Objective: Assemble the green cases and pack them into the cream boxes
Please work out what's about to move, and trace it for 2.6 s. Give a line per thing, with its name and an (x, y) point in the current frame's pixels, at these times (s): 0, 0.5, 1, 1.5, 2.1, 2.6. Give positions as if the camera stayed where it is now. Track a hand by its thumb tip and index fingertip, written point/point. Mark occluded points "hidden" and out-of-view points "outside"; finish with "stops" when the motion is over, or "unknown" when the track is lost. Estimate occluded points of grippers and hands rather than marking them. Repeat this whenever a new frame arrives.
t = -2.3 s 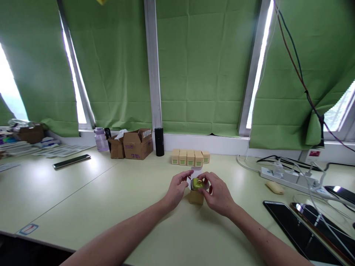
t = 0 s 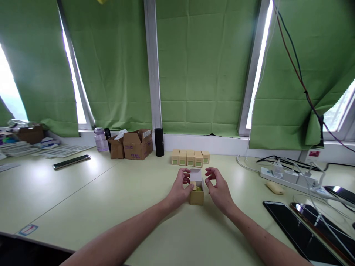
left hand: (195, 185)/(190, 174) (194, 186)/(190, 175) (194, 185)/(192, 176) (192, 186)/(193, 182) (190, 183)/(192, 182) (192, 189)/(195, 188)
right hand: (207, 178)/(206, 171) (201, 182)/(203, 173) (200, 182)/(202, 174) (201, 184)/(202, 174) (203, 186)/(201, 186) (203, 189)/(201, 190)

